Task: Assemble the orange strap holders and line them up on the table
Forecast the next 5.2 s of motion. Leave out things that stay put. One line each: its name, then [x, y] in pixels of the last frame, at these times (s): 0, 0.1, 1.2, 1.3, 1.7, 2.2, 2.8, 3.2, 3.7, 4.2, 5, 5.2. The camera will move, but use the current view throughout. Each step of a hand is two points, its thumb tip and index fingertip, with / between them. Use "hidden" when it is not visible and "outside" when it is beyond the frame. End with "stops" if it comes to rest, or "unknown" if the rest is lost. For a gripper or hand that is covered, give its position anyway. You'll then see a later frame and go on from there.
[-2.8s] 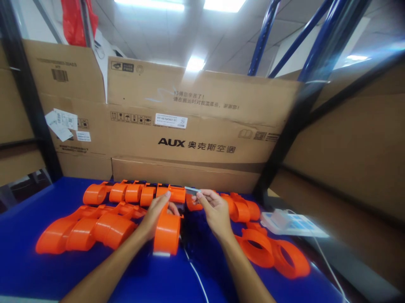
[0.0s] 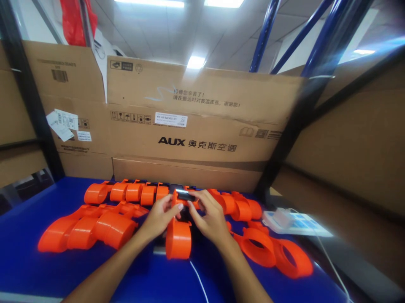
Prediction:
orange strap holder: [179, 230] [179, 232] [171, 227] [170, 227] [171, 226] [174, 228] [173, 233] [174, 230] stops
black plastic clip: [184, 195] [184, 196] [174, 192] [174, 191] [174, 191] [176, 192] [180, 196] [177, 195] stops
left hand: [183, 205]/[183, 201] [184, 206]/[184, 201] [173, 203]/[172, 208] [173, 203]/[172, 207] [173, 203]/[171, 207] [178, 202]/[178, 204] [180, 202]/[178, 193] [180, 200]/[176, 193] stops
right hand: [191, 203]/[188, 194] [191, 204]/[187, 195] [195, 224]/[192, 218] unknown

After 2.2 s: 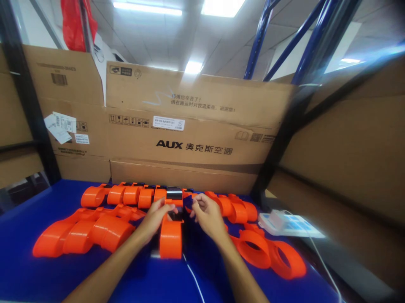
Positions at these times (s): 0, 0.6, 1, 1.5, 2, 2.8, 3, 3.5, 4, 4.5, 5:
orange strap holder: [171, 230] [171, 235] [171, 232] [172, 231] [171, 230] [172, 232] [171, 231] [172, 241] [171, 243] [166, 235] [165, 237]
small blue plastic insert: [189, 202] [191, 200] [193, 197] [189, 198] [185, 201] [182, 205] [181, 204] [184, 202] [178, 204] [170, 199] [170, 200]
left hand: [175, 204]/[176, 206] [177, 204]/[175, 195] [177, 202]/[174, 195] [176, 202]/[173, 194] [174, 200]/[172, 191] [175, 202]/[172, 193] [175, 202]/[174, 193] [179, 206]/[180, 193] [181, 206]/[185, 201] [169, 196]/[178, 199] [170, 197]/[177, 196]
right hand: [193, 199]/[193, 204] [188, 199]/[187, 191] [191, 197]/[193, 191] [188, 199]/[192, 197] [183, 202]/[187, 204] [183, 207]/[185, 212] [183, 207]/[186, 213] [192, 197]/[184, 192] [182, 204]/[184, 199] [187, 224]/[192, 228] [215, 229]/[214, 217]

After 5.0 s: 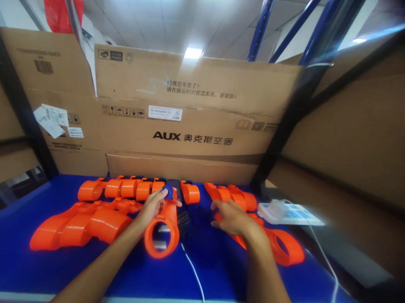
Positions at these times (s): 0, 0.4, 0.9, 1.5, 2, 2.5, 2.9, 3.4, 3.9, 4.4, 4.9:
orange strap holder: [163, 229] [164, 229] [165, 230] [165, 235] [165, 238] [164, 225] [176, 210] [178, 208] [180, 203] [176, 196] [174, 196]
large dark blue plastic cover: hidden hidden [202, 217] [205, 208] [191, 202] [190, 200] [187, 197] [185, 195] [187, 196] [182, 202] [180, 202]
left hand: [168, 189]/[176, 188] [169, 190]/[176, 188] [169, 191]/[175, 188] [171, 194]/[180, 192] [171, 197]/[182, 195] [163, 187]/[174, 182] [170, 192]/[165, 176] [171, 194]/[165, 176] [172, 200]/[168, 178] [173, 197]/[167, 183] [172, 197]/[165, 184]
right hand: [214, 219]/[214, 208] [215, 217]/[209, 212] [214, 217]/[211, 216] [215, 194]/[217, 198] [198, 190]/[192, 184] [195, 190]/[195, 173] [182, 199]/[182, 184] [182, 198]/[181, 186] [181, 203]/[183, 186] [177, 210]/[179, 186] [175, 211]/[180, 187]

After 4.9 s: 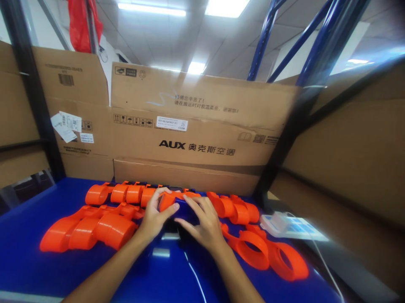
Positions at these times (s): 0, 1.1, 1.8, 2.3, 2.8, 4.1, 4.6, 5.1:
orange strap holder: [179, 204] [188, 231] [199, 192] [213, 198] [210, 204] stops
orange strap holder: [222, 205] [222, 205] hidden hidden hidden [222, 198] [199, 193] [165, 207]
black plastic clip: hidden [177, 193] [184, 172] hidden hidden hidden hidden hidden
large dark blue plastic cover: [185, 210] [185, 210] [192, 204] hidden hidden hidden hidden hidden
left hand: [177, 204]/[171, 192] [171, 198]/[174, 205] [153, 185]/[167, 188] [154, 186]/[167, 192] [157, 188]/[169, 194] [164, 192]/[171, 196] [172, 196]/[174, 191] [157, 188]/[164, 195]
right hand: [180, 218]/[185, 195] [196, 199]/[181, 203] [209, 196]/[207, 189] [212, 193]/[220, 194] [211, 194]/[216, 194] [221, 193]/[226, 190] [205, 201]/[213, 194] [182, 214]/[181, 217]

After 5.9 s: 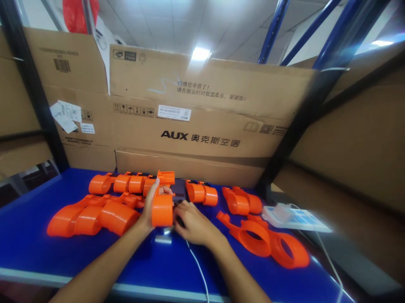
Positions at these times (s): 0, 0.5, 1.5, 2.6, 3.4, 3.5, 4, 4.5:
orange strap holder: [163, 202] [164, 202] [164, 203] [172, 216] [175, 219] [177, 221] [178, 216] [177, 217]
left hand: [158, 177]/[170, 191] [158, 177]/[169, 192] [160, 177]/[168, 192] [175, 187]/[177, 193] [177, 189]/[179, 195] [178, 190]/[181, 196] [176, 188]/[177, 193] [175, 187]/[178, 196]
right hand: [177, 220]/[175, 220] [176, 220]/[174, 221] [174, 222]/[170, 221] [195, 189]/[193, 187] [195, 190]/[195, 194] [195, 191]/[195, 194] [203, 187]/[201, 186] [202, 189]/[200, 187]

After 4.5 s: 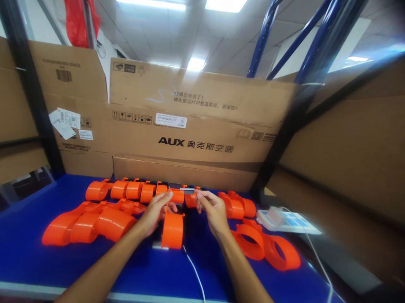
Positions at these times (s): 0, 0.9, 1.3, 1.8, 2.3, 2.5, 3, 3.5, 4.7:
orange strap holder: [173, 222] [174, 226] [169, 216] [163, 212] [170, 220] [173, 223] [180, 231] [178, 230] [174, 227]
thin metal blade: [187, 189] [179, 192] [170, 183] [165, 180] [172, 186] [175, 188] hidden hidden hidden
black plastic clip: hidden hidden hidden [182, 215] [190, 209] [198, 199] [184, 197] [180, 197] [174, 192]
left hand: [172, 192]/[174, 201] [173, 195]/[177, 204] [165, 187]/[168, 198] [158, 184]/[161, 196] unknown
right hand: [198, 194]/[195, 193] [190, 198]/[186, 196] [188, 201]/[186, 198] [180, 218]/[185, 212] [186, 205]/[188, 205] [191, 196]/[193, 197] [188, 200]/[189, 195] [189, 197]/[189, 196] [197, 219]/[200, 221]

